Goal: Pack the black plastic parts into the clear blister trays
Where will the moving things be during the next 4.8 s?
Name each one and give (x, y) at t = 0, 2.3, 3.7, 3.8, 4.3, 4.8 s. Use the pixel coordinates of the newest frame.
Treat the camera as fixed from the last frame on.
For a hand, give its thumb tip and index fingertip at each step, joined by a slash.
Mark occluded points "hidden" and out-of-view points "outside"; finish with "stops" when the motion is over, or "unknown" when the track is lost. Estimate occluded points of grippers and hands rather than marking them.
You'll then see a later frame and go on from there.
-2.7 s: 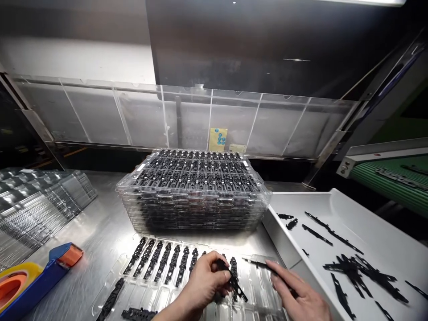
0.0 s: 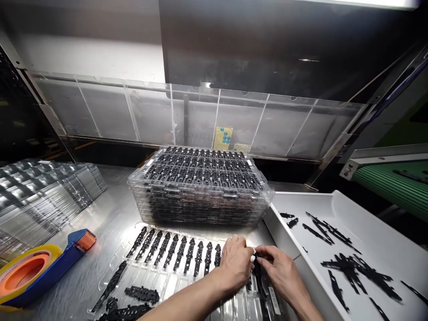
bunch of black plastic parts: (249, 278) outside hidden hidden hidden hidden
black plastic part: hidden (262, 307) (267, 310) (267, 310) (256, 284) (246, 286)
left hand: (252, 263)/(251, 259) (221, 308)/(218, 308) outside/(240, 320) outside outside/(234, 320) outside/(222, 302)
right hand: (261, 256)/(255, 251) outside/(259, 317) outside/(264, 308) outside/(264, 308) (258, 291)/(253, 281) (249, 295)/(244, 280)

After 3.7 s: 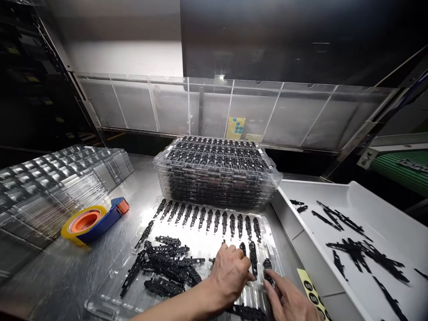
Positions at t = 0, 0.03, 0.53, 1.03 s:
black plastic part: (268, 271) (269, 271) (260, 251) (251, 251)
left hand: (256, 280)/(244, 274) (258, 282)/(244, 275) (244, 274)/(240, 273) (232, 274)/(230, 259)
right hand: (268, 281)/(266, 270) (268, 281)/(266, 270) (261, 255)/(257, 250) (253, 257)/(250, 247)

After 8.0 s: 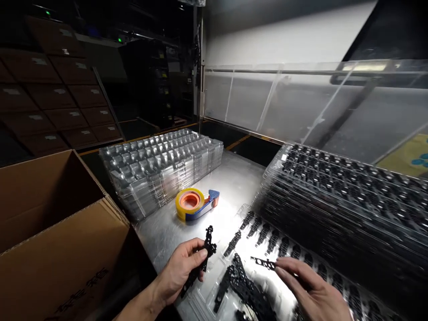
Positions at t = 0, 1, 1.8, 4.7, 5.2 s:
black plastic part: (201, 257) (212, 273) (201, 276) hidden hidden
black plastic part: (269, 264) (220, 276) (212, 280) hidden hidden
bunch of black plastic parts: hidden hidden hidden (259, 302) outside
left hand: (211, 251)/(211, 256) (213, 275)/(211, 286) (198, 278)/(208, 274) outside outside
right hand: (278, 266)/(275, 262) (223, 261)/(220, 250) (222, 269)/(220, 270) unknown

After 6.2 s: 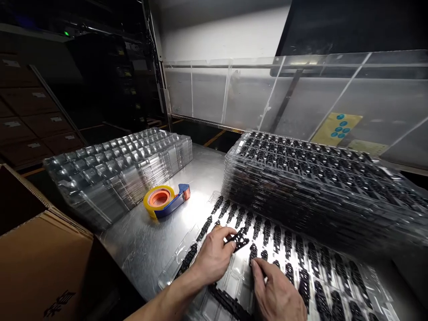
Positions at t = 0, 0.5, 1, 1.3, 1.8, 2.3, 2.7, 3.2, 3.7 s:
bunch of black plastic parts: (233, 242) (225, 234) (217, 241) (222, 253) (202, 249) (194, 247) (188, 248) stops
black plastic part: (257, 270) (247, 258) (243, 253) hidden hidden hidden (247, 254) stops
black plastic part: hidden hidden hidden hidden (214, 259) (213, 257) (217, 256) (223, 240) (227, 244)
left hand: (231, 243)/(239, 235) (230, 237)/(231, 225) (224, 238)/(224, 227) (232, 250)/(236, 239) (213, 243)/(216, 233) (205, 238)/(208, 230) (201, 237)/(205, 228) (200, 239)/(205, 229) (199, 240)/(203, 232)
right hand: (257, 263)/(254, 264) (255, 246)/(258, 251) (243, 241)/(246, 236) (241, 234)/(240, 232) (246, 228)/(247, 231) (231, 234)/(238, 230) (216, 256)/(219, 260) (221, 235)/(227, 252) (226, 235)/(230, 254)

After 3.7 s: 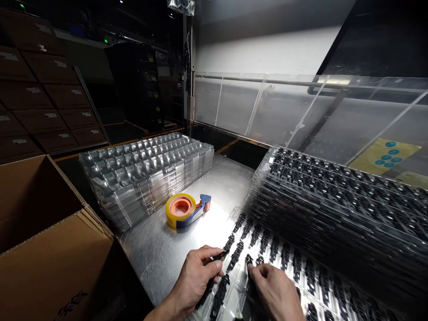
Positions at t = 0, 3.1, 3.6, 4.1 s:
bunch of black plastic parts: (213, 269) outside hidden hidden
black plastic part: (249, 269) (232, 254) stops
left hand: (227, 263)/(230, 254) outside outside outside

